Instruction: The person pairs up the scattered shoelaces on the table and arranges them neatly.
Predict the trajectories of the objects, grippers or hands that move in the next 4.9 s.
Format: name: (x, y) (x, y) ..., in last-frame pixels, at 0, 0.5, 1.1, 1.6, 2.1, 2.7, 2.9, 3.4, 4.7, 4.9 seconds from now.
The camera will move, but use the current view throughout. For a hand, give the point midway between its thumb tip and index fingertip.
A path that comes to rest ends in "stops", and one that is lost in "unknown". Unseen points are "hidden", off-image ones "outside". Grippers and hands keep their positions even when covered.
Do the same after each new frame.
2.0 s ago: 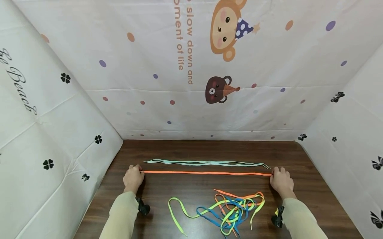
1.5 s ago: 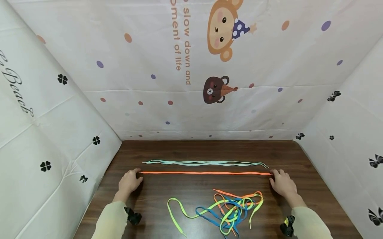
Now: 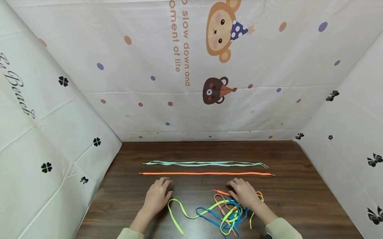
orange shoelace: (226, 202) (226, 202) (221, 206) (228, 203) (240, 205) (247, 202) (248, 202) (249, 203) (225, 194) (220, 195)
left hand: (172, 189) (184, 198) (193, 203) (202, 201) (212, 199) (215, 197) (218, 198) (214, 198) (161, 197) (152, 200)
right hand: (230, 191) (221, 194) (222, 192) (230, 178) (238, 169) (263, 162) (266, 164) (273, 165) (279, 184) (274, 187)

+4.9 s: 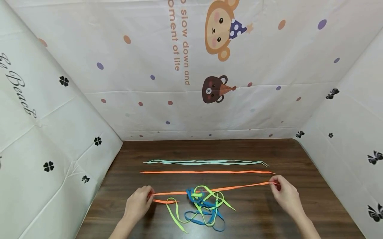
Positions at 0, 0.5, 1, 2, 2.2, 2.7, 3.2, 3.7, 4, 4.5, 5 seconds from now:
orange shoelace: (215, 190) (204, 195) (203, 201) (198, 203) (201, 203) (203, 202) (206, 201) (221, 198) (223, 197) (215, 196) (210, 190)
left hand: (153, 198) (142, 206) (138, 213) (189, 201) (197, 202) (199, 203) (193, 207) (176, 209) (165, 209) (143, 204) (135, 195)
right hand: (274, 185) (271, 190) (270, 194) (269, 192) (270, 192) (274, 191) (280, 190) (292, 191) (292, 192) (292, 194) (289, 191)

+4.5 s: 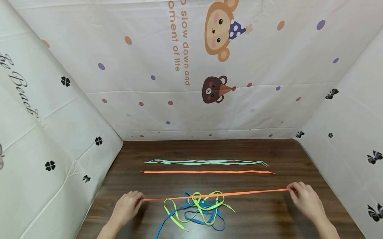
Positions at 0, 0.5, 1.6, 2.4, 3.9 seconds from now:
orange shoelace: (215, 195) (210, 190) (207, 174) stops
left hand: (144, 204) (136, 195) (138, 177) stops
right hand: (292, 194) (289, 191) (279, 176) (276, 174) (276, 175)

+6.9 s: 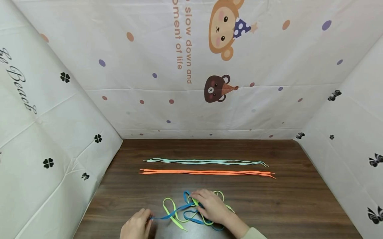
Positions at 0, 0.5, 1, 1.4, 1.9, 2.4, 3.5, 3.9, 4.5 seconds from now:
blue shoelace: (187, 207) (184, 211) (185, 206) (187, 209) (188, 205) (188, 203) (186, 197) (194, 190) (201, 185)
left hand: (153, 224) (151, 219) (151, 217) (148, 214) (136, 210) (123, 206) (111, 200) (121, 193) (132, 187)
right hand: (194, 205) (190, 212) (194, 208) (200, 211) (216, 210) (231, 207) (262, 200) (268, 192) (273, 186)

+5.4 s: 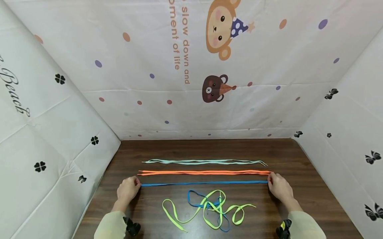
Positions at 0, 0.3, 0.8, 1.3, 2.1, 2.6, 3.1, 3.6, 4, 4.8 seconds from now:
left hand: (138, 187) (138, 188) (139, 187) (140, 186) (177, 187) (202, 194) (211, 202) (208, 203) (199, 197) (177, 192)
right hand: (273, 184) (273, 184) (272, 185) (269, 183) (249, 187) (235, 196) (230, 198) (228, 199) (225, 201) (203, 209)

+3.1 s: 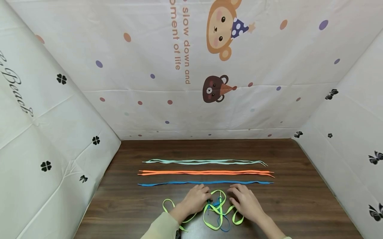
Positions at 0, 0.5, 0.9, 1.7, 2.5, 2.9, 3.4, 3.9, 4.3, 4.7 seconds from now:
blue shoelace: (213, 205) (213, 206) (204, 208) (198, 209) (195, 209) (194, 203) (195, 203) (195, 204) (193, 202) (189, 200)
left hand: (211, 202) (208, 203) (199, 197) (177, 192) (164, 198) (159, 200) (153, 201) (142, 200) (131, 199) (121, 200)
right hand: (230, 198) (228, 199) (225, 200) (203, 209) (203, 212) (208, 207) (217, 211) (227, 210) (236, 208) (247, 205)

